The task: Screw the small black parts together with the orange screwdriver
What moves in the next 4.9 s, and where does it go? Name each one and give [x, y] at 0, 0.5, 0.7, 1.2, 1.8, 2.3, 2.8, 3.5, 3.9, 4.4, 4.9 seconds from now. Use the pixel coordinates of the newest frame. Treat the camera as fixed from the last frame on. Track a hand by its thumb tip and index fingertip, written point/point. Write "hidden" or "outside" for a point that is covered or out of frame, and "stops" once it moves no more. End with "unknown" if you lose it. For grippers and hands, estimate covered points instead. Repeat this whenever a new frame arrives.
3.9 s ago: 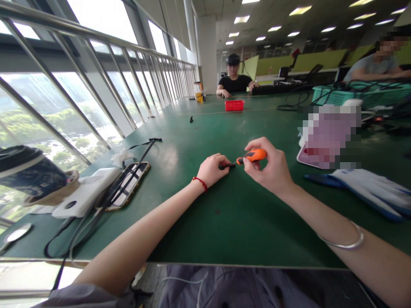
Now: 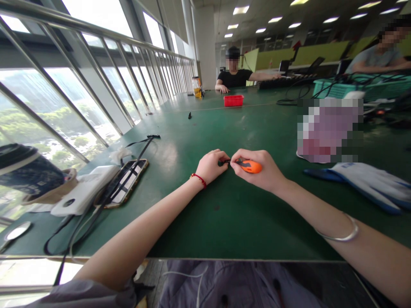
orange and black screwdriver: [245, 164] [249, 154] [250, 153] [251, 149] [242, 160] [258, 151] [258, 151] [258, 152] [259, 152] [259, 153] [256, 151]
right hand: [233, 166]/[233, 168] [240, 157]/[244, 147] [241, 155]/[247, 146] [242, 152]/[247, 148] [232, 162]/[234, 163] [256, 145]/[255, 153] [256, 144]/[256, 153] [256, 145]/[255, 154] [257, 145]/[256, 154] [256, 146]/[255, 155] [252, 141]/[252, 152]

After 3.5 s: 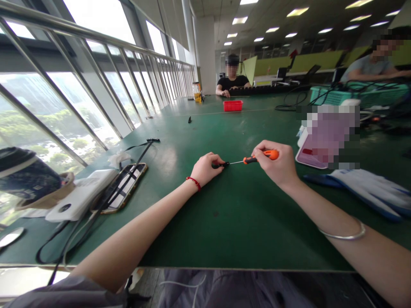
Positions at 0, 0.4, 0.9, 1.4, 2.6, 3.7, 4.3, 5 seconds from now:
orange and black screwdriver: [258, 157] [259, 157] [258, 159] [255, 157] [251, 151] [252, 154] [250, 154] [250, 157]
right hand: [256, 151]/[255, 160] [257, 151]/[256, 160] [256, 152]/[255, 161] [252, 147]/[252, 158] [250, 151]/[253, 139] [252, 153]/[251, 150] [250, 155]/[250, 151] [250, 153]/[249, 156]

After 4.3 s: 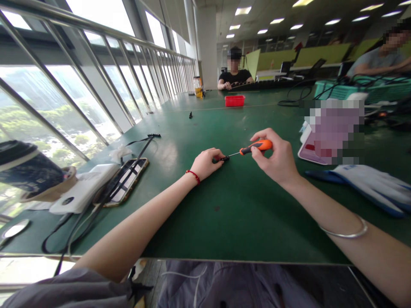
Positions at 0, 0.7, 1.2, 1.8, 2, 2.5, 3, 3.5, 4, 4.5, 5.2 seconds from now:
right hand: [252, 150]/[252, 145] [252, 147]/[251, 150] [261, 144]/[260, 151] [259, 145]/[259, 151] [259, 142]/[258, 150] [254, 146]/[255, 142] [254, 148]/[254, 138] [253, 145]/[254, 141] [252, 142]/[256, 147] [254, 143]/[257, 149] [260, 141]/[262, 146]

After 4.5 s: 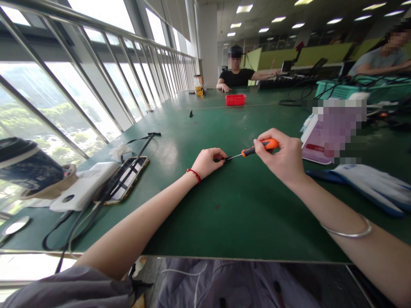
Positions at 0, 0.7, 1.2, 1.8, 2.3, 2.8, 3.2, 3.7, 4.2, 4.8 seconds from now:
orange and black screwdriver: [256, 149] [261, 147] [260, 146] [256, 144] [256, 146] [257, 146] [253, 147] [251, 162] [251, 154] [249, 157]
small black plastic part: [223, 159] [223, 158] [223, 158] [223, 159] [223, 158] [224, 158] [224, 159] [222, 158] [200, 148] [170, 150]
left hand: [222, 162]/[227, 160] [224, 162]/[227, 160] [224, 162]/[227, 160] [224, 162]/[227, 161] [226, 163]/[227, 160] [227, 161]/[228, 160] [226, 163]/[227, 163] [224, 161]/[226, 160] [200, 149]/[200, 150] [171, 148]/[169, 148]
right hand: [255, 142]/[258, 148] [261, 139]/[263, 145] [259, 139]/[261, 145] [259, 146]/[258, 138] [252, 143]/[255, 146] [254, 142]/[257, 144] [250, 149]/[254, 144] [242, 165]/[241, 169] [245, 155]/[242, 158] [242, 160]/[240, 160]

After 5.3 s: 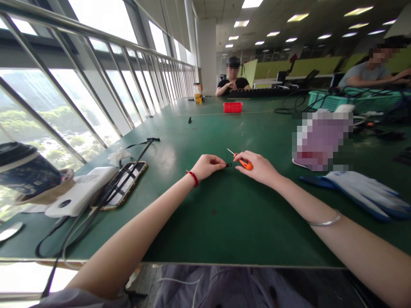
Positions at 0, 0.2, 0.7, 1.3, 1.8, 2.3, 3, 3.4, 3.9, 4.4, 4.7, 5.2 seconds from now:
left hand: [227, 167]/[227, 167] [229, 168]/[228, 169] [228, 164]/[227, 164] [226, 163]/[225, 164] [222, 166]/[225, 165] [226, 170]/[228, 169] [229, 169]/[227, 169] [226, 162]/[225, 163] [223, 164]/[224, 164] [222, 160]/[223, 161] [233, 162]/[232, 162] [234, 165]/[232, 163]

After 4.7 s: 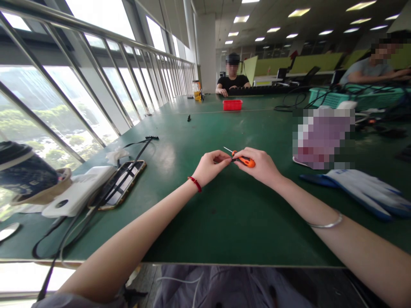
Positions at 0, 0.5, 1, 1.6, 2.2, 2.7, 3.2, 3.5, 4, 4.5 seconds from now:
orange and black screwdriver: [242, 159] [243, 159] [253, 151] [251, 154] [250, 155] [249, 155] [249, 156] [252, 149] [265, 148] [256, 152]
small black plastic part: [228, 159] [229, 160] [225, 161] [210, 153] [170, 151] [170, 152] [171, 152] [187, 152] [223, 164] [223, 165]
left hand: [232, 161]/[231, 161] [233, 164]/[231, 162] [223, 164]/[223, 162] [209, 156]/[209, 155] [168, 149]/[166, 149] [170, 150]/[167, 150] [169, 151]/[167, 151] [186, 153]/[184, 153] [224, 167]/[225, 165] [224, 168]/[225, 166]
right hand: [237, 163]/[234, 160] [237, 163]/[233, 160] [245, 153]/[244, 153] [245, 156]/[242, 156] [244, 157]/[241, 157] [243, 158]/[240, 159] [243, 158]/[241, 158] [246, 155]/[242, 150] [254, 143]/[263, 152] [248, 148]/[255, 155]

